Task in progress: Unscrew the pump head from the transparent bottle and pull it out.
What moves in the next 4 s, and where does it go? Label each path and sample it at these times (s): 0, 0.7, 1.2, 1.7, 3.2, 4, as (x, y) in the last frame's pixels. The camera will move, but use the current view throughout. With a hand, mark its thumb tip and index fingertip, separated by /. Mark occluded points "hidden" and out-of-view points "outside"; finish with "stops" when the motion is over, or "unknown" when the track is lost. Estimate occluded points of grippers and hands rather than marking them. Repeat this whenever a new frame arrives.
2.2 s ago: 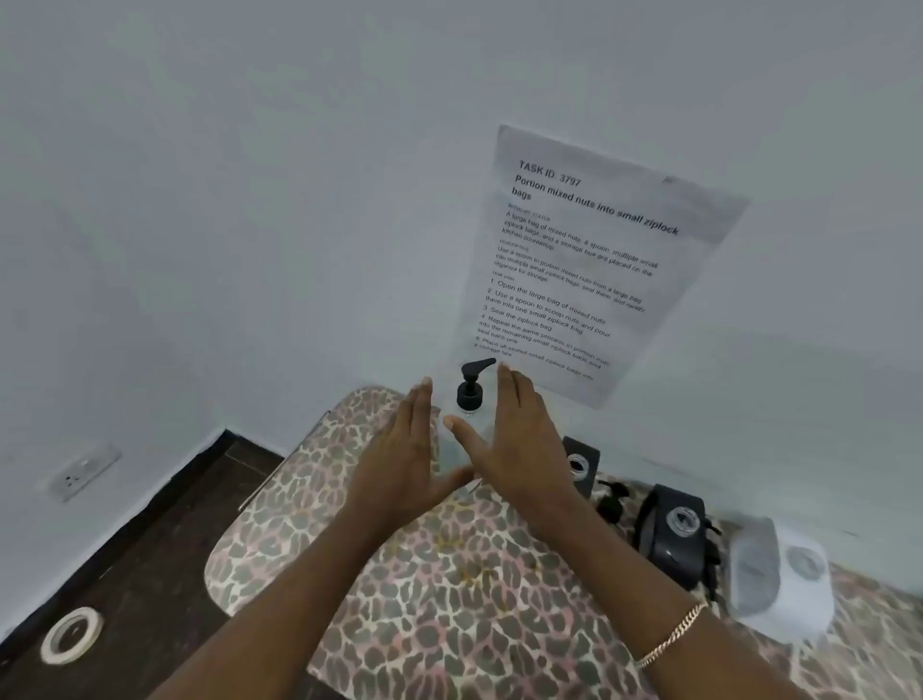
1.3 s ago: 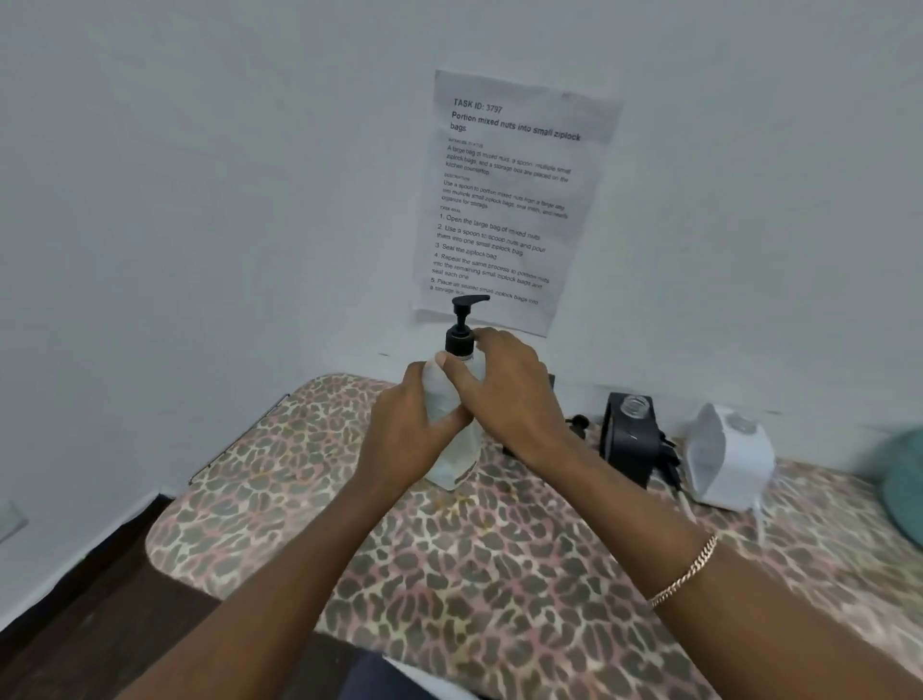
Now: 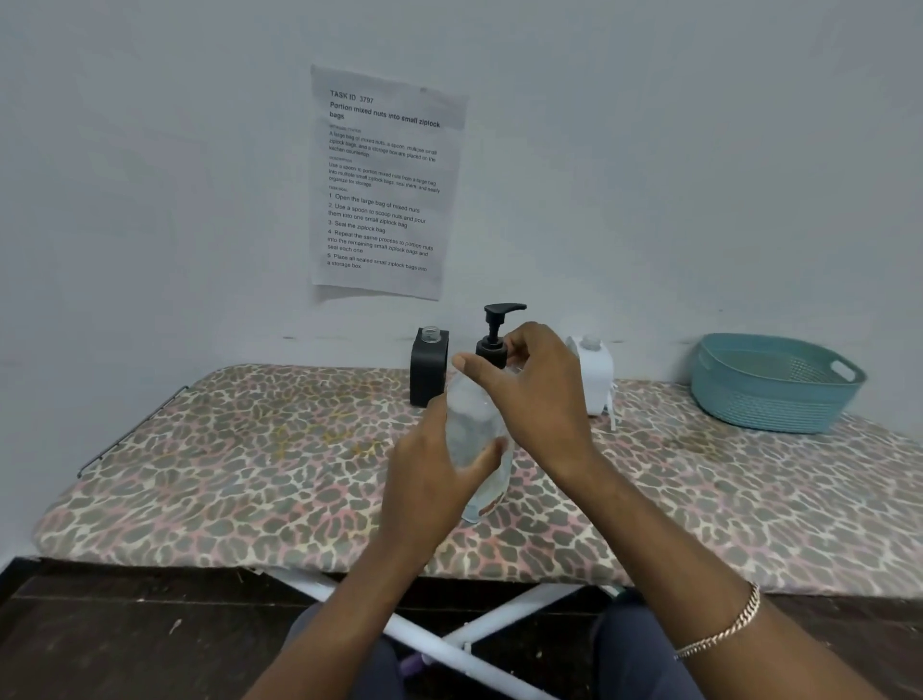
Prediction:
black pump head with long tube: (493, 341) (493, 337) (491, 338) (494, 341) (493, 340) (500, 307)
left hand: (503, 431)/(466, 397) (503, 434)/(470, 400) (502, 434)/(468, 405) (501, 434)/(468, 407) (502, 434)/(466, 407) (523, 439)/(471, 378)
right hand: (458, 353)/(499, 359) (466, 355)/(492, 345) (466, 353)/(500, 329) (461, 353)/(504, 329) (486, 345)/(493, 316) (492, 327)/(502, 290)

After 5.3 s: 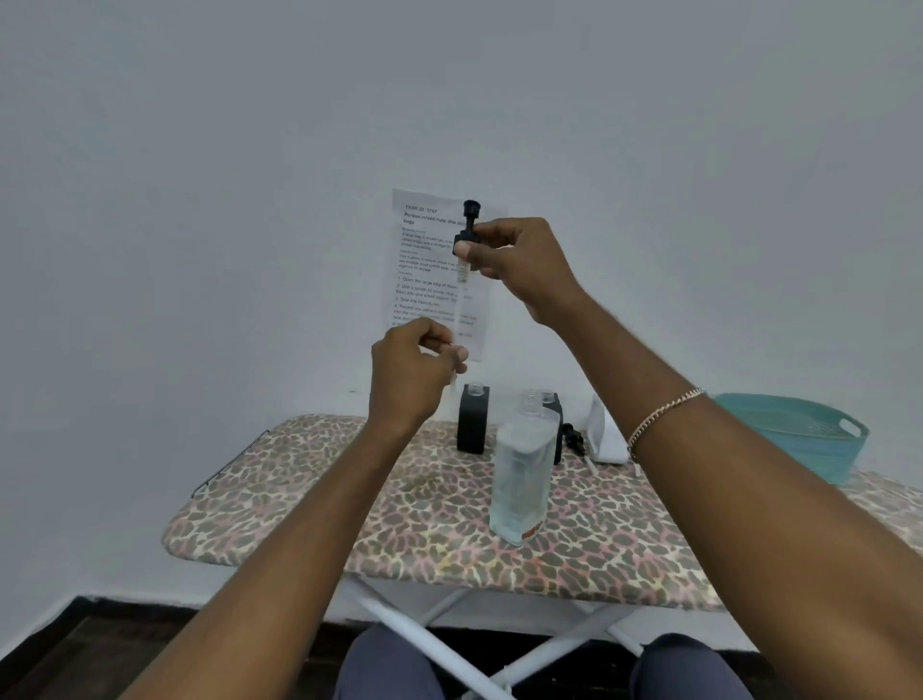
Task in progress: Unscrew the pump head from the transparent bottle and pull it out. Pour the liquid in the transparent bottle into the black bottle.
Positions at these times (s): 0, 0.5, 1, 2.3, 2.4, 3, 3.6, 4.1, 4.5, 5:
transparent bottle: (522, 471) (522, 471) (522, 471) (522, 471) (522, 471) (516, 464) (428, 434) stops
black pump head with long tube: (466, 245) (377, 368) (363, 439) (356, 449) stops
black bottle: (473, 419) (473, 419) (473, 419) (473, 419) (473, 419) (473, 419) (473, 419) (470, 410) (471, 407) (502, 435)
left hand: (459, 348)/(450, 345) (374, 435)/(365, 438) (352, 486)/(346, 495) (509, 435)/(478, 422) (535, 456)/(490, 421) (528, 467)/(498, 434) (440, 436)/(407, 410) (431, 443)/(402, 417) (433, 447)/(399, 417) (441, 444)/(406, 415)
right hand: (460, 252)/(464, 244) (367, 371)/(387, 366) (361, 440)/(370, 441) (480, 349)/(490, 339) (507, 363)/(519, 352) (518, 408)/(529, 396) (469, 386)/(481, 383) (445, 408)/(483, 405) (459, 409)/(480, 410) (492, 436)/(513, 432)

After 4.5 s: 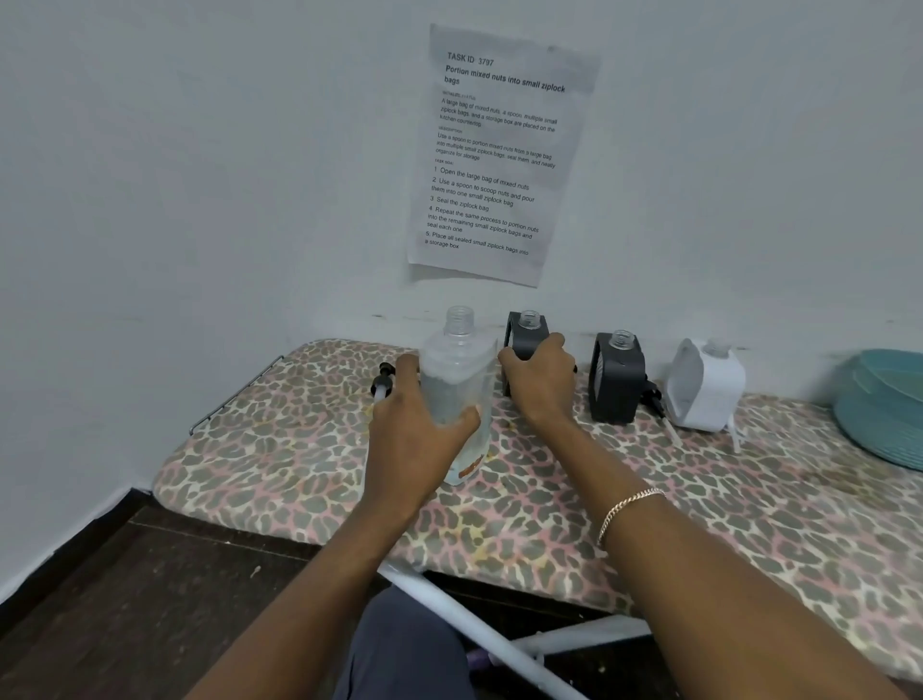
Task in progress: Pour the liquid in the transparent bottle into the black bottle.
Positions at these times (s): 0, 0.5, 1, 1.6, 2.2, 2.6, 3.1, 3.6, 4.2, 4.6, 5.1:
transparent bottle: (457, 397) (463, 398) (524, 400) (553, 418) (553, 421) (548, 417) (544, 413) (543, 409) stops
black bottle: (525, 348) (570, 396) (656, 465) (664, 472) stops
left hand: (474, 406)/(431, 363) (486, 402)/(440, 359) (536, 428)/(501, 368) (557, 442)/(535, 372) (557, 463)/(553, 387) (547, 460)/(553, 388) (527, 454)/(552, 379) (522, 449)/(555, 377) stops
right hand: (510, 349)/(536, 352) (557, 397)/(585, 392) (635, 466)/(666, 449) (639, 493)/(671, 453) (639, 495)/(665, 460) (638, 495)/(668, 454) (637, 496)/(667, 455) (636, 499)/(670, 460) (635, 499)/(670, 467) stops

